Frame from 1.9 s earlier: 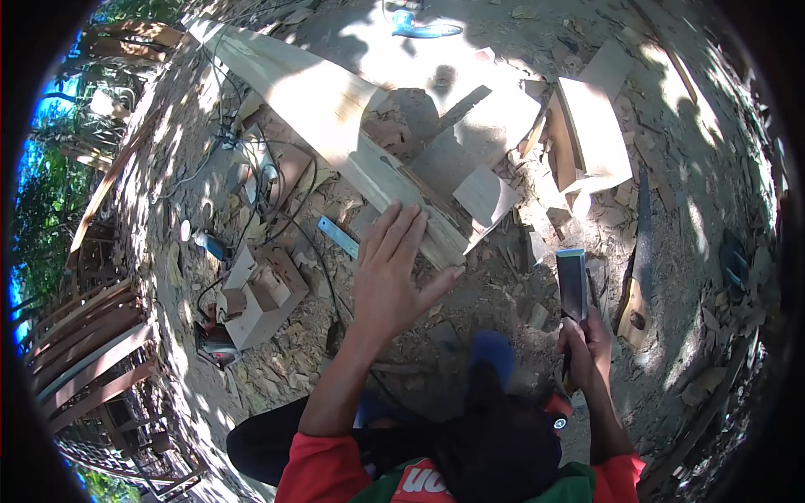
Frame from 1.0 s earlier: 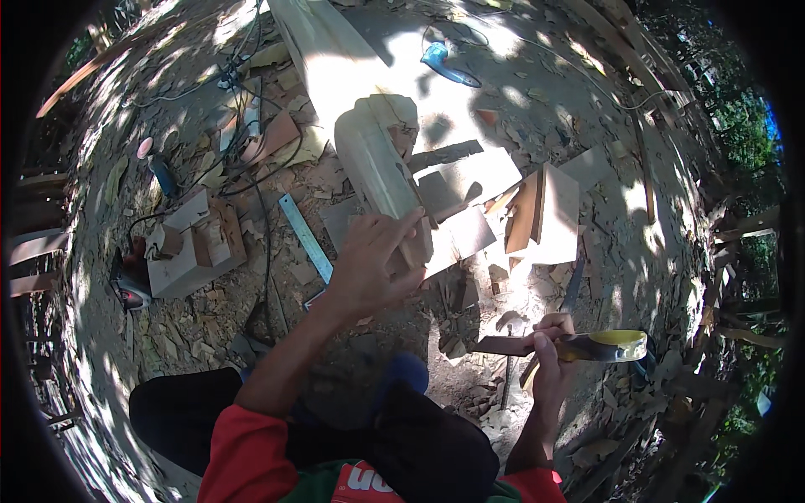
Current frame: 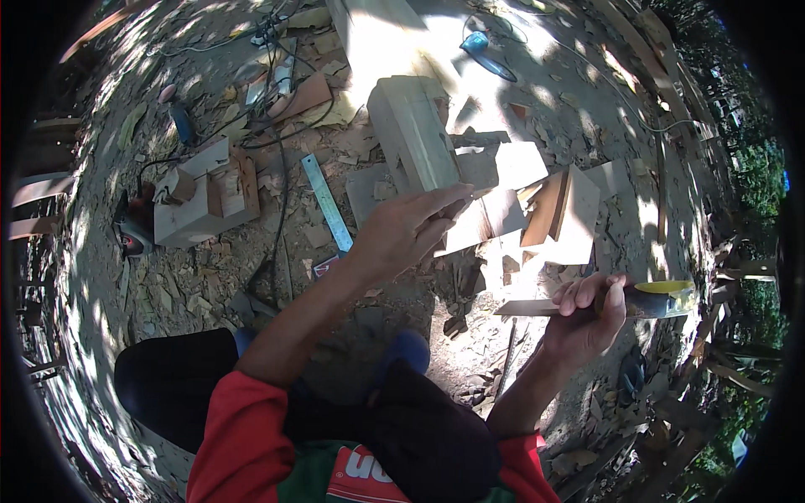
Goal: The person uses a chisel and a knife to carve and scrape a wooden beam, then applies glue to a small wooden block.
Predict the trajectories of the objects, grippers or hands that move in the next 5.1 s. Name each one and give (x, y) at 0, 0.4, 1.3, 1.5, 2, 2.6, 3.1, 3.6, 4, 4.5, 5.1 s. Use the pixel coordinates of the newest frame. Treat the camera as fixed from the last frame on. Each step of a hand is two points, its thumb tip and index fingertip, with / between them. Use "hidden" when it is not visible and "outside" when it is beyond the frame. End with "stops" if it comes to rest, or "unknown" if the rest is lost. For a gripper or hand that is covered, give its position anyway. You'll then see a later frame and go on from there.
wide chisel with yellow and black handle: (595, 303) (606, 248) (613, 241) (590, 231) (620, 266) (591, 247) (637, 286) (578, 249) (584, 255) (627, 293) (597, 261)
small narrow wooden block: (435, 241) (455, 215) (465, 209) (459, 207) (462, 207) (451, 206) (464, 203) stops
left hand: (445, 227)/(460, 187) (459, 198)/(464, 192) (469, 188)/(472, 196) (466, 186)/(469, 191) (468, 183)/(469, 189) (458, 180)/(461, 189) (468, 181)/(471, 189) (465, 186)/(467, 191) (458, 171)/(461, 181) stops
right hand: (626, 294)/(610, 277) (620, 218)/(624, 215) (643, 192)/(615, 223) (594, 178)/(572, 218) (655, 244)/(611, 273) (610, 205)/(578, 245) (674, 281)/(633, 296) (598, 222)/(567, 262) (598, 226)/(572, 250) (669, 297)/(627, 313) (616, 225)/(587, 257)

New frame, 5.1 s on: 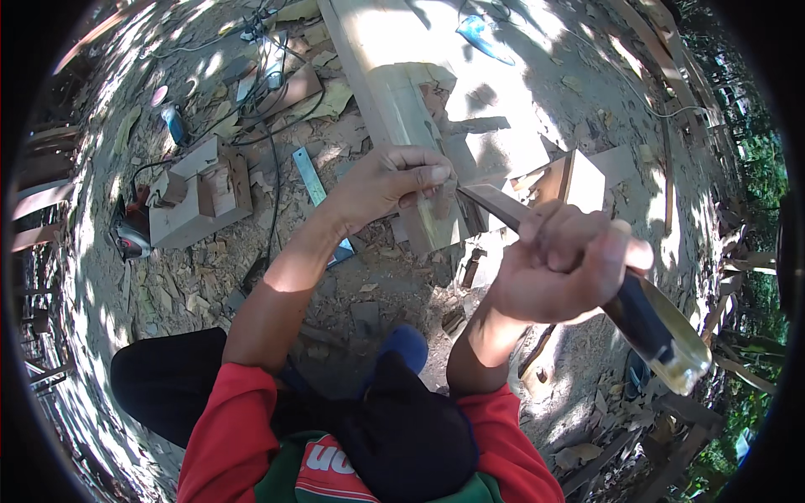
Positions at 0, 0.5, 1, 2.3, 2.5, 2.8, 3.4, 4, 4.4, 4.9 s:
wide chisel with yellow and black handle: (594, 267) (618, 287) (578, 248) (561, 244) (607, 289) (615, 284) (619, 283) (617, 266) (569, 241) (619, 258)
left hand: (445, 167)/(449, 175) (450, 170)/(455, 178) (444, 172)/(449, 177) (443, 170)/(449, 177) (452, 174)/(459, 180) (460, 177)/(463, 178) (454, 176)/(459, 179) (452, 173)/(458, 177) (453, 172)/(458, 177) (453, 180)/(458, 186)
right hand: (617, 226)/(583, 261) (675, 278)/(627, 313) (624, 220)/(588, 273) (564, 189)/(545, 231) (630, 245)/(597, 273) (663, 259)/(616, 288) (664, 262)/(619, 300) (643, 228)/(611, 261) (608, 206)/(589, 240) (664, 221)/(634, 260)

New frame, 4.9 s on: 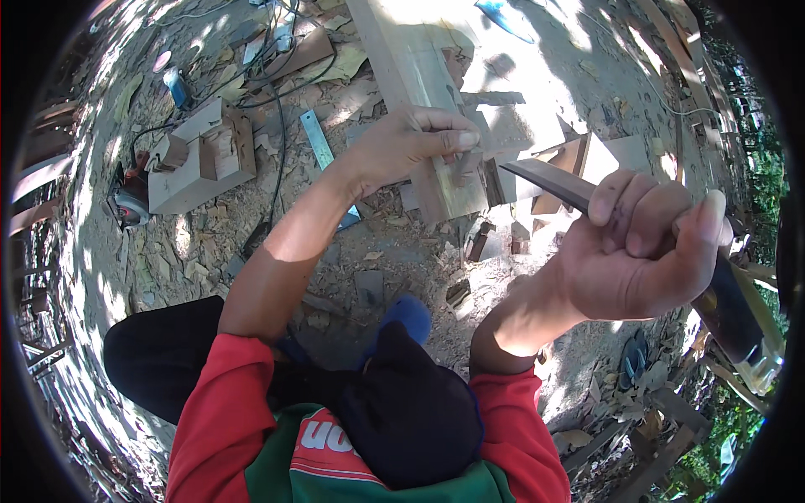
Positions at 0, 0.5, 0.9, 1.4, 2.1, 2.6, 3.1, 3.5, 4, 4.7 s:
wide chisel with yellow and black handle: (654, 239) (618, 218) (632, 242) (590, 287) (506, 284) (497, 282) (500, 289) (493, 289) (489, 284) (483, 295)
small narrow wooden block: (467, 165) (473, 165) (465, 165) (432, 135) (433, 161) (445, 160) stops
left hand: (472, 145)/(475, 152) (478, 131)/(479, 133) (468, 141)/(470, 149) (451, 129)/(444, 123) (414, 201)/(444, 128) (435, 202)/(449, 120) (440, 205)/(446, 124) stops
right hand: (702, 206)/(667, 243) (608, 159)/(612, 180) (662, 211)/(648, 221) (585, 295)/(594, 275) (501, 342)/(516, 296) (496, 333)/(501, 291) (497, 342)/(503, 301) (491, 339)/(497, 297) (487, 334)/(494, 291) (487, 350)/(496, 308)

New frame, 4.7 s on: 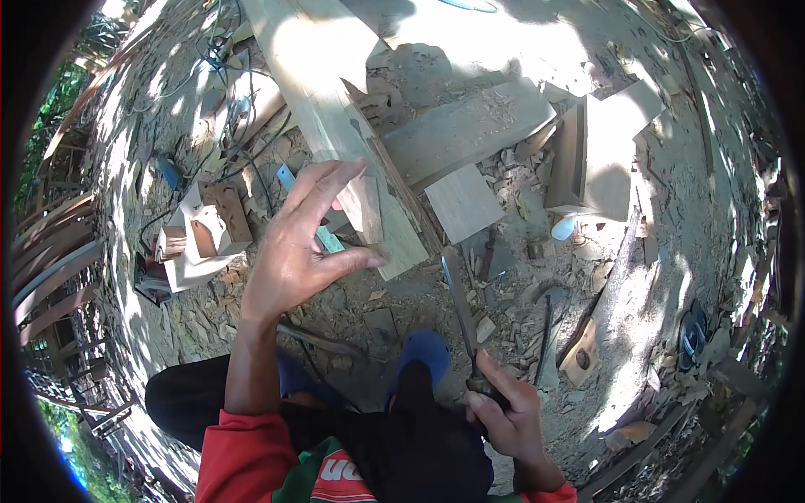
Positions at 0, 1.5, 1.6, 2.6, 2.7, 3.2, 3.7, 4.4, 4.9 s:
wide chisel with yellow and black handle: (469, 340) (467, 317) (468, 314) (469, 310) (453, 276) (513, 331) (517, 310) stops
small narrow wooden block: (370, 209) (373, 208) (373, 208) (373, 208) (373, 208) (373, 208) (373, 216) (377, 205) (390, 225)
left hand: (381, 265)/(362, 170) (463, 331)/(465, 290) (464, 332)/(465, 291) (463, 306)/(465, 273) (442, 288)/(453, 263) (371, 263)/(347, 167) (370, 258)/(363, 174) (379, 250)/(367, 171) (418, 252)/(397, 178)
right hand: (478, 400)/(485, 353) (467, 388)/(472, 336) (468, 389)/(473, 337) (475, 378)/(479, 325) (463, 345)/(465, 284) (499, 349)/(506, 343) (509, 331)/(527, 322) (412, 286)/(457, 242) (485, 313)/(491, 308)

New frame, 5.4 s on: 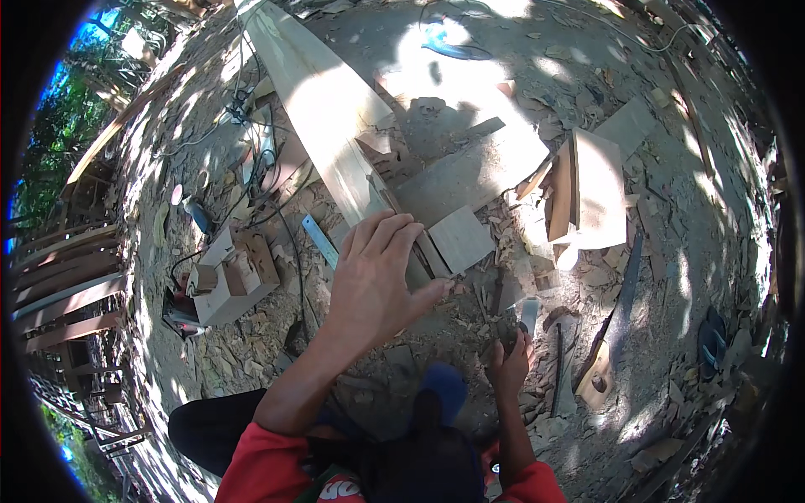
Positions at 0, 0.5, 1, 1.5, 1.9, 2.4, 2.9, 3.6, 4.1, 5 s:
wide chisel with yellow and black handle: (519, 329) (525, 342) (555, 334) (504, 308) (515, 305) (510, 302) (515, 304) (510, 300) (517, 298) (564, 311)
left hand: (437, 284)/(417, 226) (439, 286)/(416, 225) (448, 284)/(423, 226) (449, 297)/(422, 232) (441, 296)/(421, 229) (446, 292)/(420, 232) (444, 292)/(422, 232) (447, 286)/(423, 229) (445, 287)/(422, 226) (445, 303)/(406, 225)
right hand: (499, 344)/(521, 330) (514, 365)/(528, 357) (540, 365)/(546, 347) (536, 337)/(545, 293) (544, 335)/(551, 299) (538, 332)/(545, 293) (546, 330)/(550, 302) (548, 326)/(551, 310) (540, 325)/(559, 313) (548, 335)/(564, 323)

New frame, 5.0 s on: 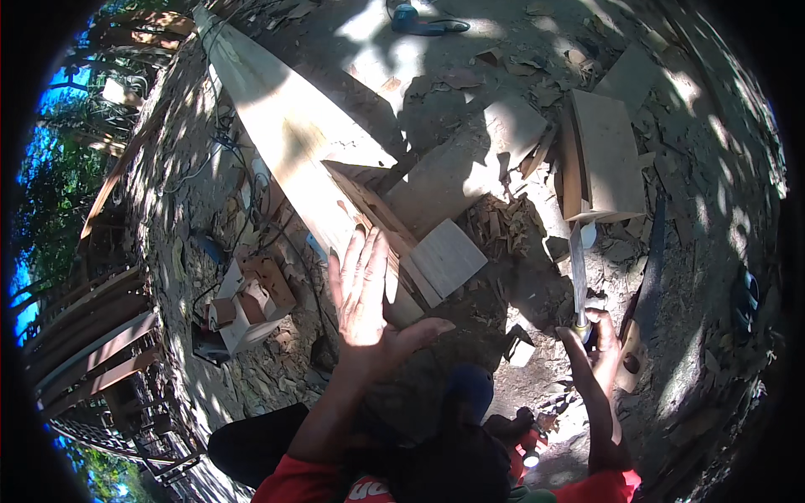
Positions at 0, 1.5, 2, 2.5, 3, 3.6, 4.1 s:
wide chisel with yellow and black handle: (580, 302) (428, 221) (377, 221) (359, 223) (380, 239) (404, 245) (371, 236)
left hand: (442, 318)/(386, 244) (442, 319)/(437, 294) (446, 325)/(445, 299) (443, 322)/(440, 298) (439, 326)/(430, 316) (454, 328)/(453, 301) (441, 321)/(439, 294)
right hand: (563, 331)/(580, 315) (505, 266)/(452, 232) (412, 257)/(398, 220) (391, 250)/(375, 210) (409, 270)/(429, 235) (435, 275)/(452, 244) (395, 264)/(395, 231)

